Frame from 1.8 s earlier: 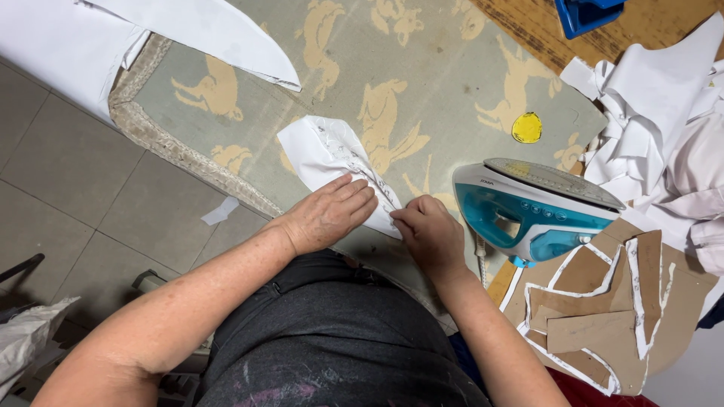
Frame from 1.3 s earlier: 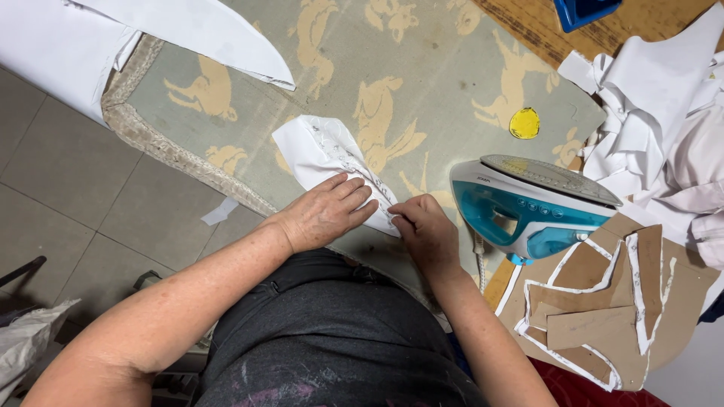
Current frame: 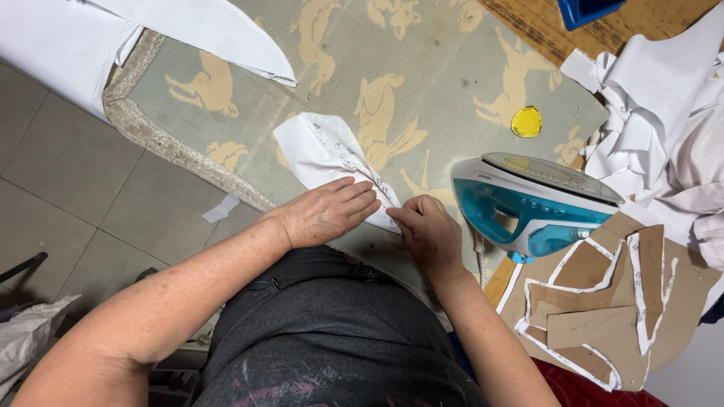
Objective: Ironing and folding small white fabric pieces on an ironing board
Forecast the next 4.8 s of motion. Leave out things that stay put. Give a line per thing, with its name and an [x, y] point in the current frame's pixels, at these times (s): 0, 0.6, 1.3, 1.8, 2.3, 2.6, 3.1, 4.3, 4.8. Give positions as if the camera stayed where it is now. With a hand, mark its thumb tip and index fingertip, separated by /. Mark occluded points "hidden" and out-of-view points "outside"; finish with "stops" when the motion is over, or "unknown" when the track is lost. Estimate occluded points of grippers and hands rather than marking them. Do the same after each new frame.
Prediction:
left hand: [360, 216]/[375, 206] [365, 212]/[375, 207] [380, 214]/[378, 207] [375, 211]/[376, 208] [372, 212]/[378, 208] [373, 218]/[383, 211] [369, 225]/[386, 217] [377, 228]/[386, 218] [376, 229]/[388, 218]
right hand: [399, 216]/[389, 213] [387, 228]/[410, 217] [395, 230]/[399, 226] [397, 228]/[388, 214] [400, 228]/[392, 219] [400, 228]/[396, 224] [403, 231]/[406, 222] [404, 229]/[402, 231] [405, 231]/[398, 229]

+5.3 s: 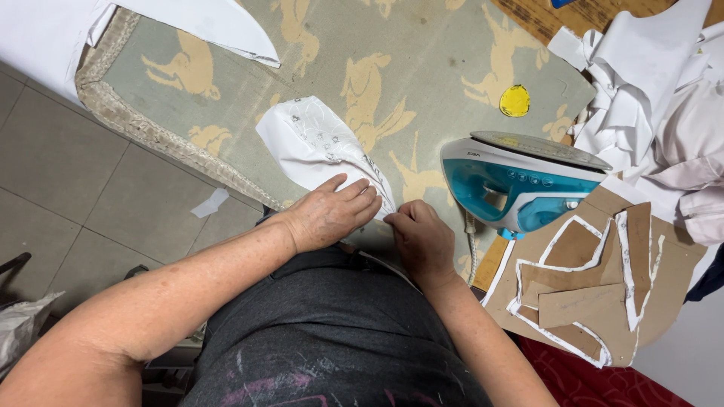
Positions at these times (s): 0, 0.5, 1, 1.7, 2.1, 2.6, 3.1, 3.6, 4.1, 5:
right hand: [392, 216]/[391, 221] [392, 213]/[403, 213] [394, 212]/[396, 216] [393, 216]/[395, 213] [391, 217]/[390, 211] [384, 210]/[389, 213] [390, 218]/[403, 210] [394, 222]/[393, 211] [394, 221]/[387, 213] [398, 228]/[391, 221]

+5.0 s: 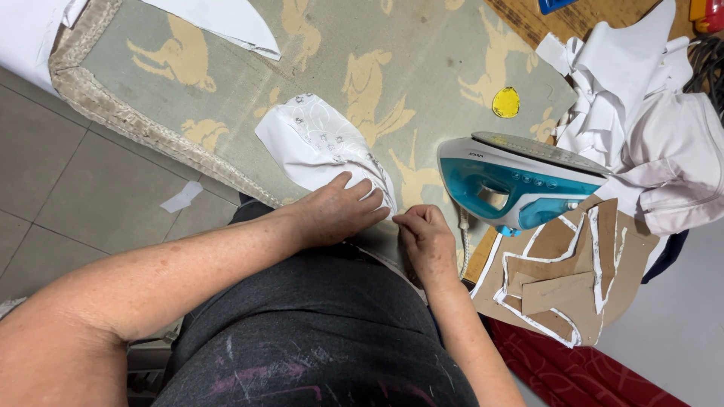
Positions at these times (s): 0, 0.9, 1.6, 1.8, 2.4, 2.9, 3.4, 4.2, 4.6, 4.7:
curved white fabric piece with printed lining: [321, 148] [319, 148] [317, 149] [317, 147] [317, 148] [316, 147] [314, 152] [339, 167] [343, 170] [342, 173]
teal and white steam iron: [517, 182] [517, 182] [432, 275] [428, 273] [431, 268] [423, 257] [421, 252] [422, 247] stops
left hand: [363, 216]/[381, 209] [360, 216]/[379, 209] [363, 214]/[375, 212] [360, 218]/[380, 212] [359, 217]/[376, 210] [358, 210]/[371, 206] [374, 182]/[374, 124] [382, 166]/[376, 154] [383, 180]/[371, 166] [377, 185]/[364, 167]
right hand: [401, 226]/[394, 219] [449, 233]/[493, 236] [434, 301]/[452, 263] [429, 295]/[445, 262] [430, 287]/[445, 255] [423, 276]/[438, 247] [421, 269]/[435, 242] [425, 260]/[432, 232] stops

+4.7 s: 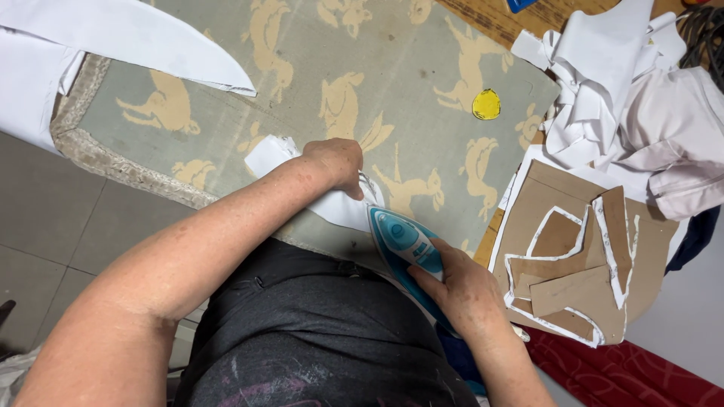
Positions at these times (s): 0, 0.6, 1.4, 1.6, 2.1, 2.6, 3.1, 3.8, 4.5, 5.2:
curved white fabric piece with printed lining: [326, 192] [328, 194] [326, 199] [327, 204] [329, 203] [330, 208] [326, 206] [326, 206] [320, 197] [319, 199]
teal and white steam iron: [412, 256] [411, 253] [414, 252] [414, 253] [417, 256] [414, 252] [410, 248] [408, 244] [405, 238] [402, 235]
left hand: [362, 200]/[347, 184] [356, 186]/[353, 179] [340, 193]/[346, 193] [366, 208]/[353, 196] [353, 196]/[358, 197] [354, 191]/[353, 196] [350, 189]/[352, 194] [347, 189]/[349, 194] [334, 177]/[340, 177] [329, 179]/[337, 180]
right hand: [414, 268]/[418, 241] [409, 268]/[429, 241] [416, 265]/[418, 240] [417, 266]/[423, 242] [421, 270]/[426, 246] [415, 268]/[432, 239] [411, 263]/[429, 236] [409, 258]/[426, 231] [406, 252]/[423, 225] [401, 251]/[415, 220]

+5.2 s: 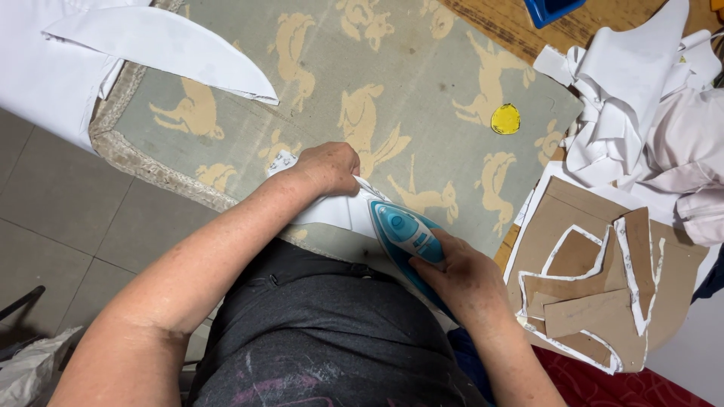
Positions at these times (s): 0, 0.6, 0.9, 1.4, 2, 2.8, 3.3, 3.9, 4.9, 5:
teal and white steam iron: [414, 244] [407, 241] [406, 237] [408, 234] [433, 227] [471, 218] [460, 206] [453, 199] [448, 199] [448, 202]
left hand: [344, 185]/[352, 187] [331, 172]/[342, 176] [349, 182]/[347, 179] [341, 181]/[341, 181] [364, 180]/[353, 180] [348, 181]/[352, 182] [348, 180]/[353, 182] [349, 180]/[353, 181] [342, 179]/[348, 175] [341, 177]/[350, 176]
right hand: [412, 261]/[428, 230] [409, 258]/[424, 223] [409, 254]/[420, 220] [414, 260]/[429, 231] [415, 254]/[431, 224] [418, 255]/[436, 224] [411, 249]/[428, 218] [409, 248]/[428, 216] [400, 243]/[419, 214] [402, 244]/[421, 216]

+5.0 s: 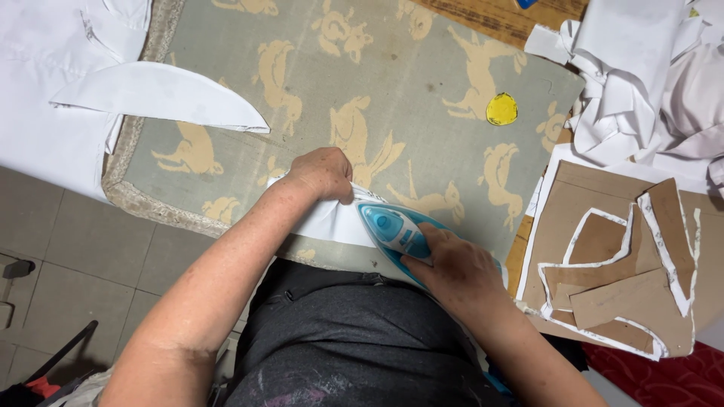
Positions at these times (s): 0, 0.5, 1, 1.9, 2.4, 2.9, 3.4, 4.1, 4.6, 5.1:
curved white fabric piece with printed lining: [327, 215] [337, 217] [363, 202] [381, 198] [394, 216] [383, 249] [381, 242] [342, 233] [344, 208] [337, 200]
teal and white steam iron: [408, 239] [429, 257] [549, 129] [542, 202] stops
left hand: [340, 194]/[349, 191] [345, 200]/[349, 192] [359, 186]/[354, 176] [353, 166]/[368, 190] [359, 243]/[378, 202] [291, 269]/[301, 234] [336, 225]/[324, 207] [259, 222]/[249, 215] [280, 235]/[282, 201] [253, 192]/[251, 181]
right hand: [404, 257]/[421, 224] [414, 270]/[434, 237] [542, 165]/[586, 146] [495, 250]/[498, 237] [414, 211]/[423, 199] [415, 229]/[430, 202] [414, 219]/[431, 196] [458, 208]/[466, 188] [418, 218]/[426, 202] [424, 233]/[423, 214]

